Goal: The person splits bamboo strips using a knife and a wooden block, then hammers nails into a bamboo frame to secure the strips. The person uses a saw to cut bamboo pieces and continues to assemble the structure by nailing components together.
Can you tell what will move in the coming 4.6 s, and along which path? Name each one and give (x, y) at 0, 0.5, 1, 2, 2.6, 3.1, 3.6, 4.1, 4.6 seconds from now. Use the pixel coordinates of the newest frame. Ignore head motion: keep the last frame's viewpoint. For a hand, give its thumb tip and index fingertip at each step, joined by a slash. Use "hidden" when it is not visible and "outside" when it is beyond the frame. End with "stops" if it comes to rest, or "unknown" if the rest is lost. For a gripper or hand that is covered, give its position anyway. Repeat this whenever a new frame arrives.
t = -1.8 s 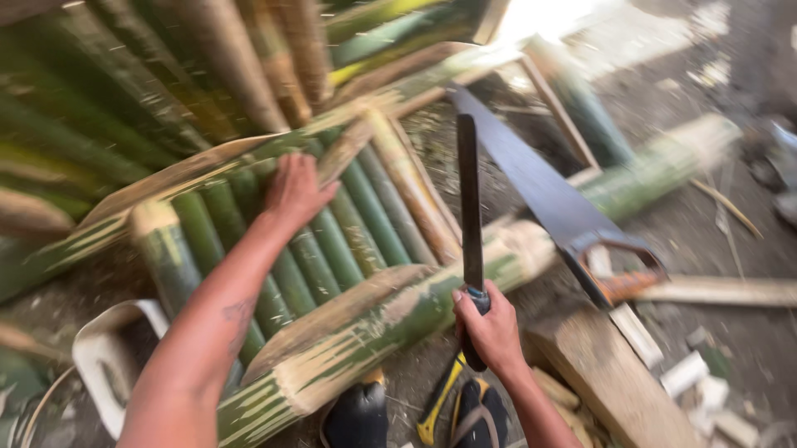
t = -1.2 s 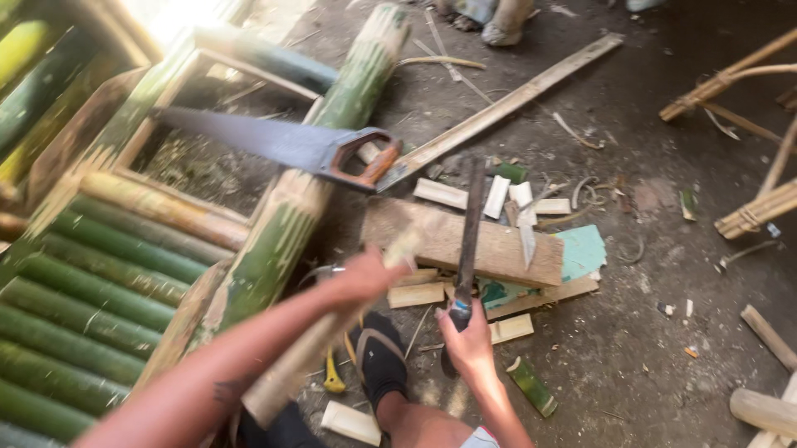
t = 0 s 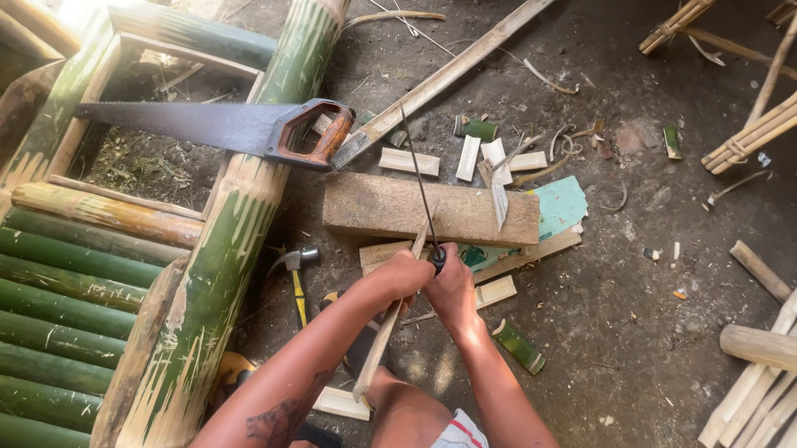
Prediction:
machete with dark handle: (426, 205) (429, 204) (460, 195) (453, 204) (480, 195) (494, 207) (454, 241) (446, 227) (455, 217)
left hand: (426, 270)/(417, 287) (433, 264)/(412, 265) (427, 272)/(397, 262) (423, 280)/(397, 250) (419, 290)/(397, 270) (413, 293)/(397, 280) (400, 314)/(383, 271) (408, 302)/(392, 277) (409, 307)/(388, 274)
right hand: (421, 261)/(437, 256) (422, 266)/(438, 260) (433, 265)/(448, 260) (447, 274)/(457, 269) (450, 276)/(456, 273) (450, 277)/(457, 274) (438, 291)/(445, 291) (440, 279)/(448, 275) (444, 281)/(451, 276)

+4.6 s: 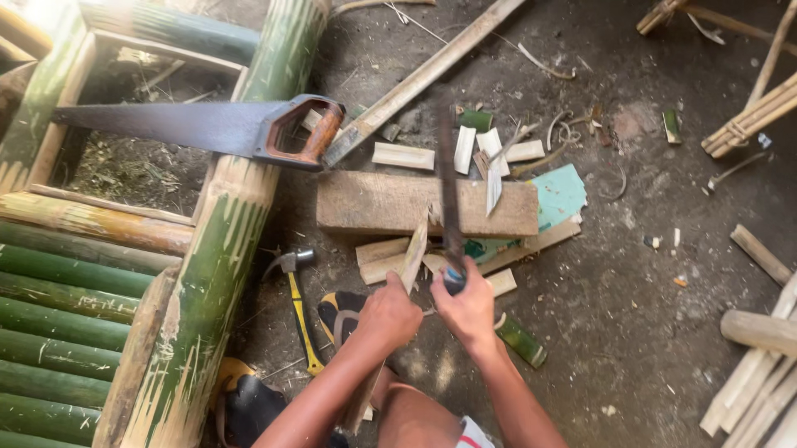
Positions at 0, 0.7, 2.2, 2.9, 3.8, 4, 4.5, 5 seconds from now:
machete with dark handle: (451, 212) (428, 211) (437, 233) (444, 228) (222, 252) (146, 263) stops
tan bamboo strip: (389, 317) (386, 318) (374, 308) (317, 259) (24, 353) outside outside outside
left hand: (406, 305)/(384, 272) (405, 307)/(389, 288) (397, 309)/(377, 294) (334, 252)/(331, 264) (82, 301)/(45, 288) (23, 316)/outside outside (15, 275)/outside
right hand: (442, 278)/(449, 272) (431, 264)/(438, 259) (426, 273)/(433, 272) (445, 253)/(452, 270) (254, 264)/(280, 258) (169, 277)/(198, 268) (153, 280)/(177, 283) (159, 281)/(182, 284)

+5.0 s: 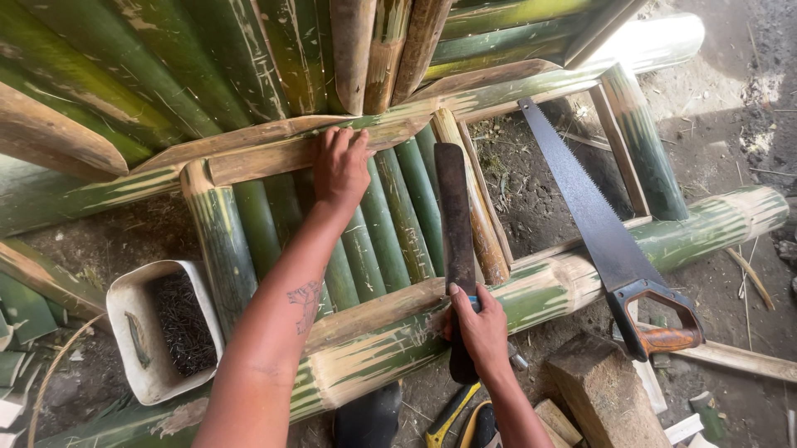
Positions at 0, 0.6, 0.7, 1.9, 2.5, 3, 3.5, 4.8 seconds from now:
machete with dark handle: (460, 259) (463, 251) (466, 253) outside outside outside outside outside
tan bamboo strip: (321, 149) (326, 143) (320, 145) (536, 396) (548, 406) (690, 424) (688, 428) (675, 402)
left hand: (371, 148)/(368, 129) (348, 145)/(348, 120) (344, 150)/(325, 133) (583, 419)/(573, 398) (529, 427)/(510, 409) (686, 422)/(677, 413) (687, 427)/(679, 419) (676, 400)/(669, 388)
right hand: (453, 288)/(453, 300) (454, 289)/(460, 295) (456, 290)/(459, 295) outside outside outside outside outside

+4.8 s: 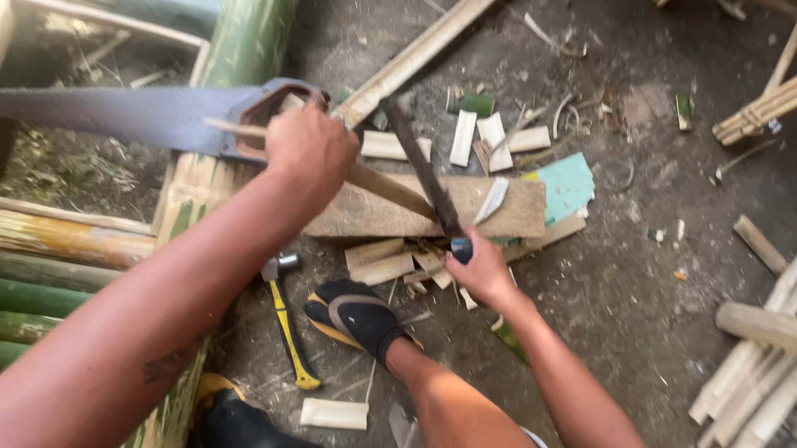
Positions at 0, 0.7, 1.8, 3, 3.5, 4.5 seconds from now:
machete with dark handle: (432, 187) (439, 180) (426, 187) (438, 181) (413, 225) (396, 175)
tan bamboo strip: (334, 164) (335, 156) (319, 170) (314, 178) (308, 260) (185, 303)
left hand: (326, 165)/(322, 159) (325, 152)/(323, 145) (302, 179)/(299, 154) (301, 201)/(296, 177) (313, 285)/(297, 276) (196, 287)/(219, 285)
right hand: (445, 251)/(455, 232) (450, 252)/(460, 234) (449, 258)/(460, 245) (452, 263)/(467, 249) (420, 268)/(420, 272) (394, 209)/(415, 205)

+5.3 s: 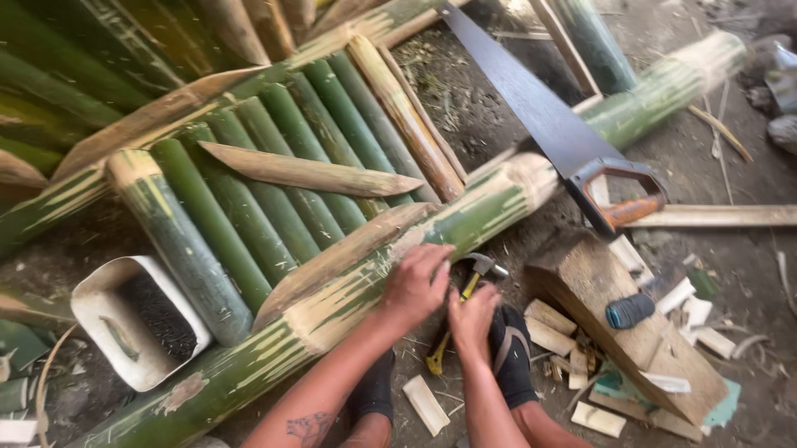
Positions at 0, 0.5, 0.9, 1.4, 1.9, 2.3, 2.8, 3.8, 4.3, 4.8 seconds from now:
tan bamboo strip: (311, 173) (311, 173) (257, 121) (249, 99) (254, 102) (237, 101) (238, 104) (238, 104) (238, 104) (247, 117)
yellow-handled claw hammer: (458, 309) (460, 321) (397, 225) (392, 213) (378, 223) (348, 206) (184, 365) (227, 377) (389, 141) (360, 111)
left hand: (445, 264)/(449, 250) (370, 204)/(374, 186) (290, 123)/(272, 99) (276, 102)/(259, 82) (277, 106)/(256, 81) (248, 108)/(224, 88) outside (183, 392)/(187, 391) (295, 64)/(291, 58) (305, 69)/(304, 66)
right hand: (455, 281)/(486, 274) (466, 276)/(474, 281) (388, 219)/(396, 199) (372, 223)/(385, 190) (375, 252)/(379, 216) (361, 231)/(355, 233) (214, 375)/(245, 366) (259, 384)/(283, 381) (399, 182)/(397, 175) (365, 140)/(372, 154)

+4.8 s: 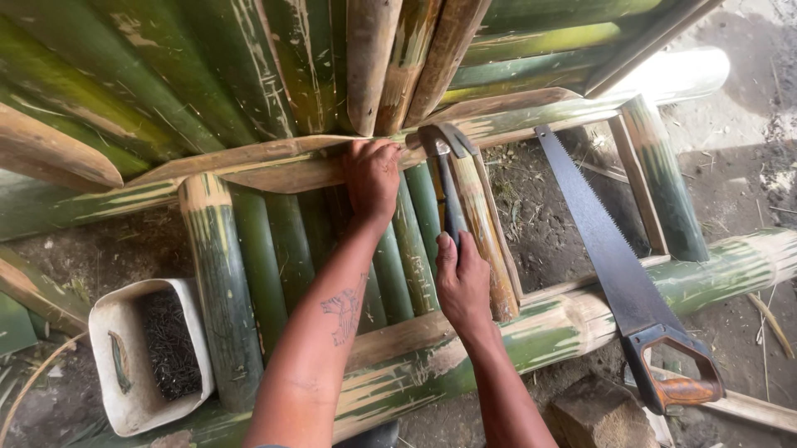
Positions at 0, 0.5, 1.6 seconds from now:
yellow-handled claw hammer: (450, 212) (465, 209) (466, 219)
left hand: (401, 147)/(401, 144) (402, 150)/(403, 147) (398, 168)/(382, 146)
right hand: (444, 239)/(442, 251) (450, 242)/(448, 249) (474, 232)/(457, 247)

